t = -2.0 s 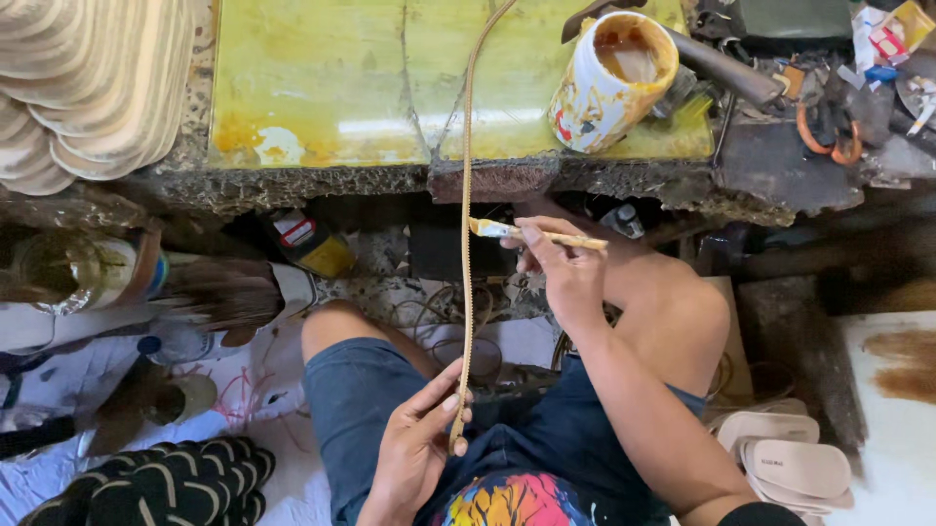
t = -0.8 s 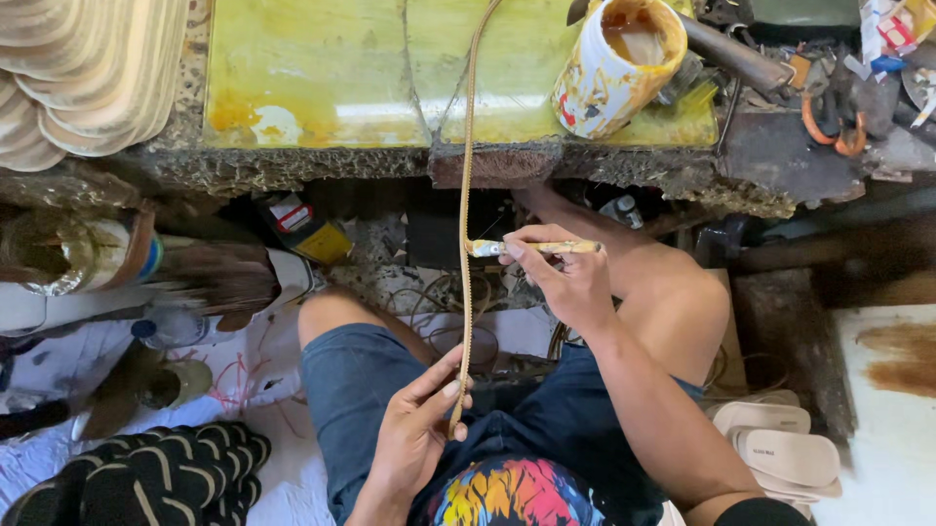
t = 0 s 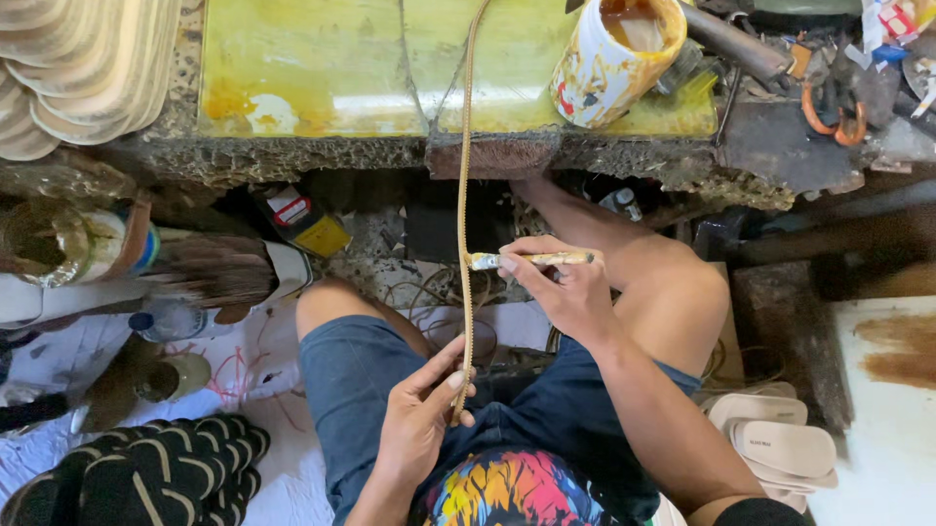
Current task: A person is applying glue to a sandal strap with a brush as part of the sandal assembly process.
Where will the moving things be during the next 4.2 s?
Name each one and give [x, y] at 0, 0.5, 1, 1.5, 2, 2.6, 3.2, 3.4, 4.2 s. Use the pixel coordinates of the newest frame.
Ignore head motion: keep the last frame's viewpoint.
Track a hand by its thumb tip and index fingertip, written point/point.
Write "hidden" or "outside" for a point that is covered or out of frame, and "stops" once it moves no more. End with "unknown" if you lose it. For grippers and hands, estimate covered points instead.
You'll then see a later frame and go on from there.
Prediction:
small wooden glue brush: [529, 259] [540, 262] [535, 269] [536, 279] [537, 293] [541, 311] [539, 313] [537, 285] [528, 185]
right hand: [507, 258]/[504, 259] [521, 258]/[516, 272] [515, 263]/[509, 262] [515, 272]/[509, 276] [518, 287]/[513, 294] [521, 305]/[515, 309] [518, 308]/[513, 313] [516, 281]/[510, 283] [508, 179]/[502, 186]

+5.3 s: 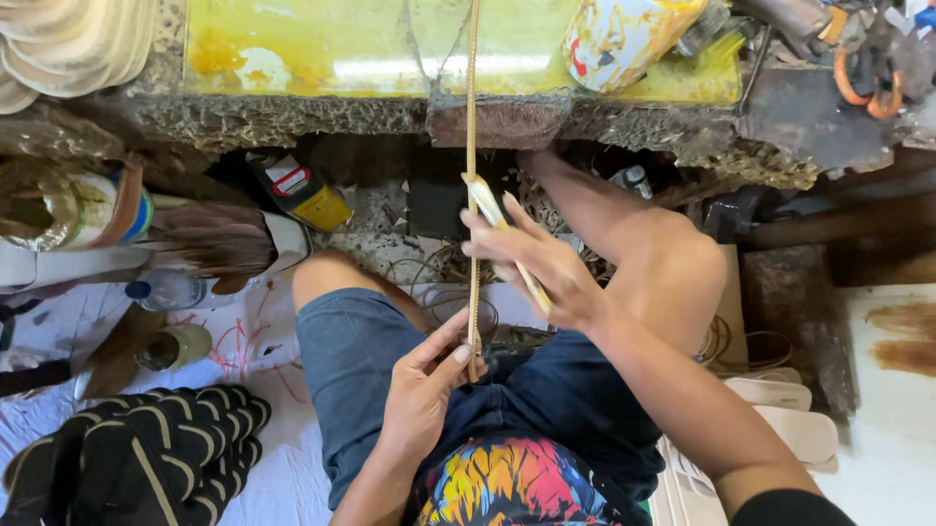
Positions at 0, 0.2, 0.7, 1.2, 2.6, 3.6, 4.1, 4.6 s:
small wooden glue brush: [507, 241] [538, 298] [562, 291] [559, 310] [558, 360] [600, 332] [516, 238] [512, 227]
long thin tan strap: [471, 190] [470, 192] [474, 196] [473, 204] [472, 209] [469, 215] [466, 207] [470, 189]
left hand: [466, 351]/[468, 313] [469, 351]/[469, 313] [480, 347]/[480, 314] [481, 347]/[480, 313] [484, 343]/[474, 314] [480, 342]/[475, 319] [478, 347]/[470, 318] [430, 366]/[431, 333]
right hand: [499, 262]/[477, 236] [536, 319]/[507, 289] [554, 287]/[541, 280] [546, 307]/[532, 298] [536, 353]/[531, 351] [576, 334]/[570, 338] [473, 268]/[489, 241] [460, 257]/[487, 235]

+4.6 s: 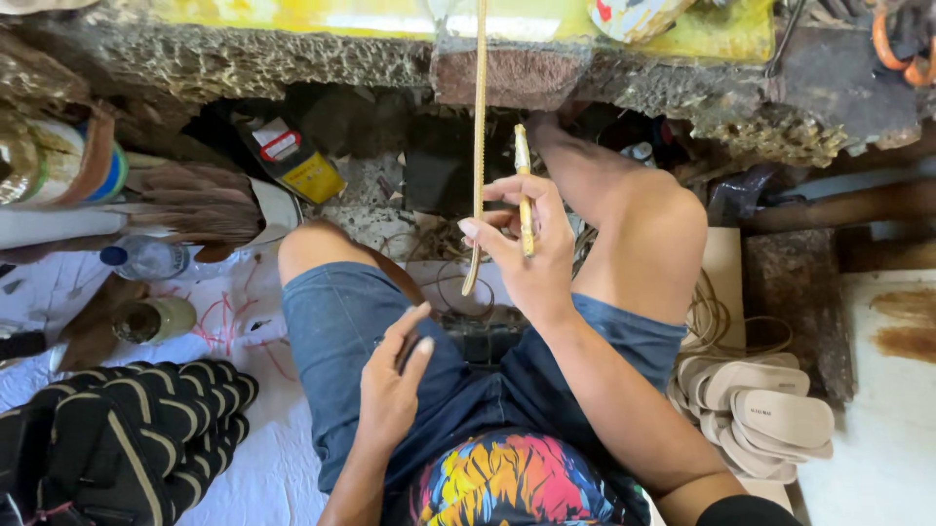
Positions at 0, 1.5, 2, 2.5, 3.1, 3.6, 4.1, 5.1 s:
small wooden glue brush: [524, 190] hidden hidden outside [526, 144] [538, 136] [583, 152] [692, 127]
long thin tan strap: [480, 146] [467, 50] outside outside outside [486, 101] [474, 81] [467, 93]
left hand: [428, 342]/[429, 307] [412, 285]/[419, 267] [466, 63]/[465, 51] [458, 68]/[454, 69] [463, 77]/[458, 77] [489, 344]/[494, 312] [475, 315]/[473, 288] [433, 303]/[432, 313]
right hand: [465, 222]/[496, 198] outside unknown

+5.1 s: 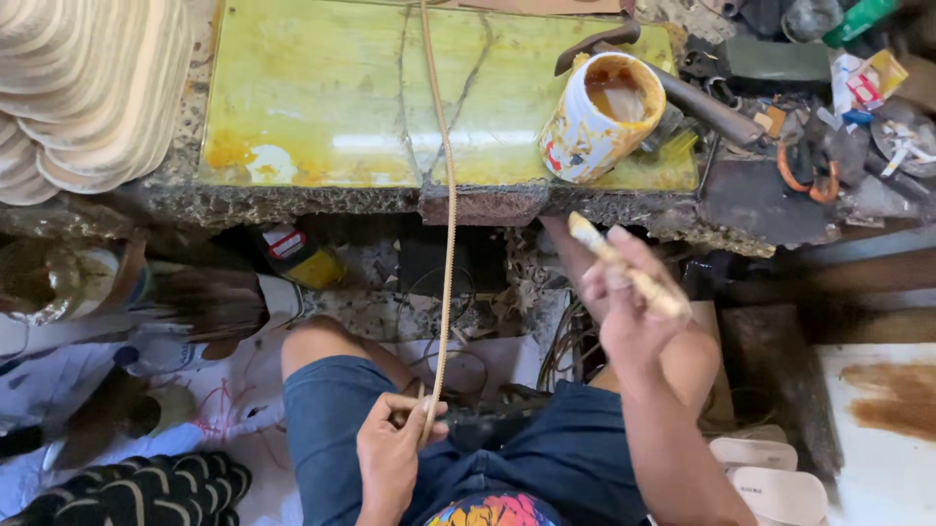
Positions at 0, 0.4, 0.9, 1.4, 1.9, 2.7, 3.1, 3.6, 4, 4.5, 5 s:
small wooden glue brush: [627, 267] [696, 76] [741, 113] [511, 239] [503, 226] [504, 228] [504, 238] [504, 252] [516, 254] [505, 259] [503, 264]
long thin tan strap: [452, 216] [449, 202] [444, 215] [439, 233] [440, 237] [438, 251] [438, 252] [438, 256] stops
left hand: [425, 401]/[425, 410] [438, 395]/[427, 358] [435, 411]/[434, 381] [435, 422]/[436, 392] stops
right hand: [612, 273]/[617, 241] [675, 68]/[668, 77] [714, 103]/[702, 107] [505, 241]/[497, 223] [492, 227]/[485, 216] [492, 225]/[483, 218] [492, 237]/[483, 231] [490, 252]/[480, 246] [501, 253]/[494, 246] [491, 259]/[482, 250] [490, 264]/[480, 256]

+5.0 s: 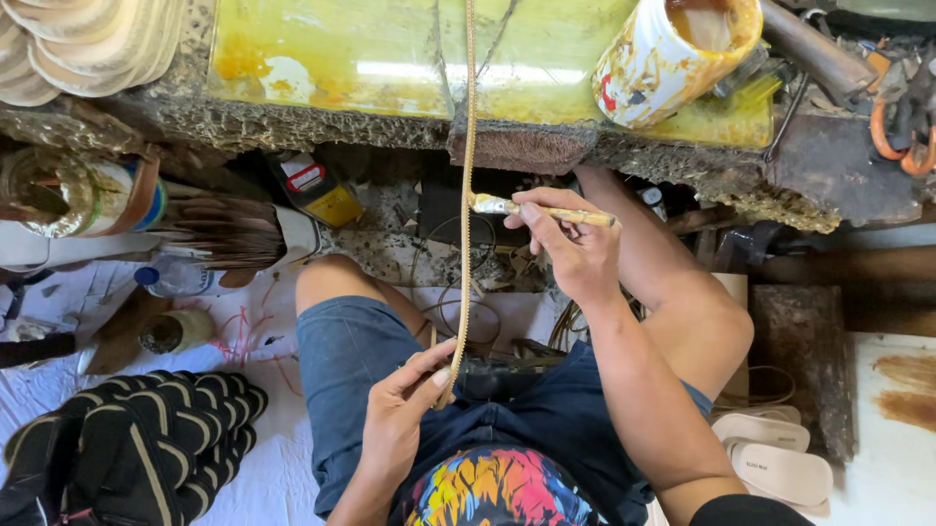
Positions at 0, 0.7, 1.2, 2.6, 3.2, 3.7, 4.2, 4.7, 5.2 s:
small wooden glue brush: [541, 210] [542, 242] [543, 229] outside [564, 261] [549, 252] [546, 251] [547, 277] [550, 276]
long thin tan strap: [467, 202] [467, 210] [467, 209] [468, 191] [472, 209] [471, 217] [468, 230] [469, 237] [468, 239]
left hand: [447, 374]/[455, 343] [455, 375]/[462, 345] [455, 375]/[463, 345] [457, 371]/[463, 338] [465, 375]/[470, 343] stops
right hand: [527, 208]/[516, 199] [532, 241]/[522, 230] [531, 228]/[520, 215] outside/[740, 20] [551, 262]/[548, 250] [532, 251]/[526, 242] [526, 250]/[520, 243] [530, 274]/[524, 268] [535, 274]/[527, 265]

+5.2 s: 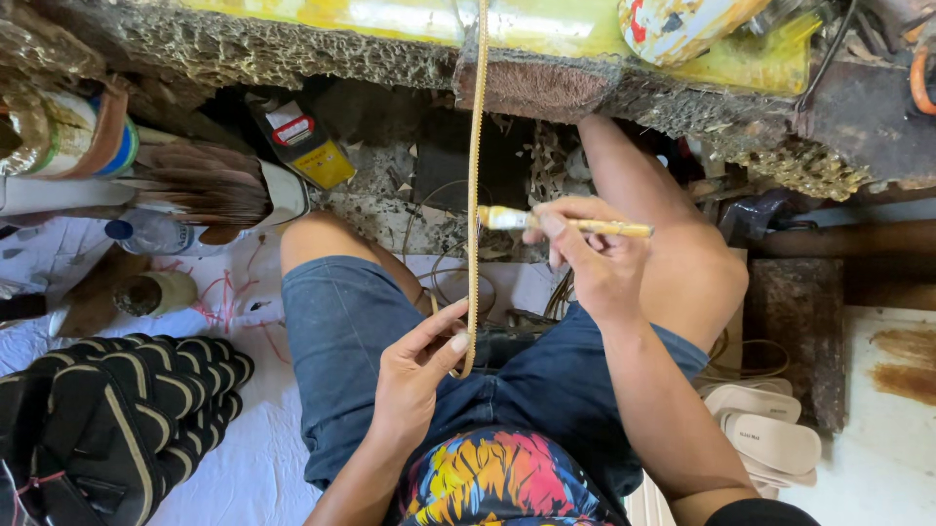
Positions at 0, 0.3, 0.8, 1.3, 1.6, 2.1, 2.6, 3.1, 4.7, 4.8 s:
small wooden glue brush: [565, 224] [556, 225] [554, 270] [553, 295] [551, 314] [551, 338] [546, 271] [550, 185] hidden hidden
long thin tan strap: [472, 187] [471, 188] [469, 193] [467, 203] [467, 204] [468, 204] [469, 199] [468, 175] outside outside
left hand: [465, 339]/[468, 305] [466, 337]/[470, 305] [467, 337]/[469, 305] [465, 337]/[467, 303] [466, 338]/[464, 302] [462, 338]/[461, 300] [462, 340]/[462, 304] [462, 338]/[462, 303] [482, 91]/[479, 91] [484, 98]/[479, 96]
right hand: [548, 220]/[539, 212] [537, 222]/[530, 217] [533, 265]/[527, 259] [534, 291]/[526, 281] [532, 309]/[525, 302] [531, 332]/[521, 330] [529, 261]/[521, 258] [534, 170]/[523, 178] unknown

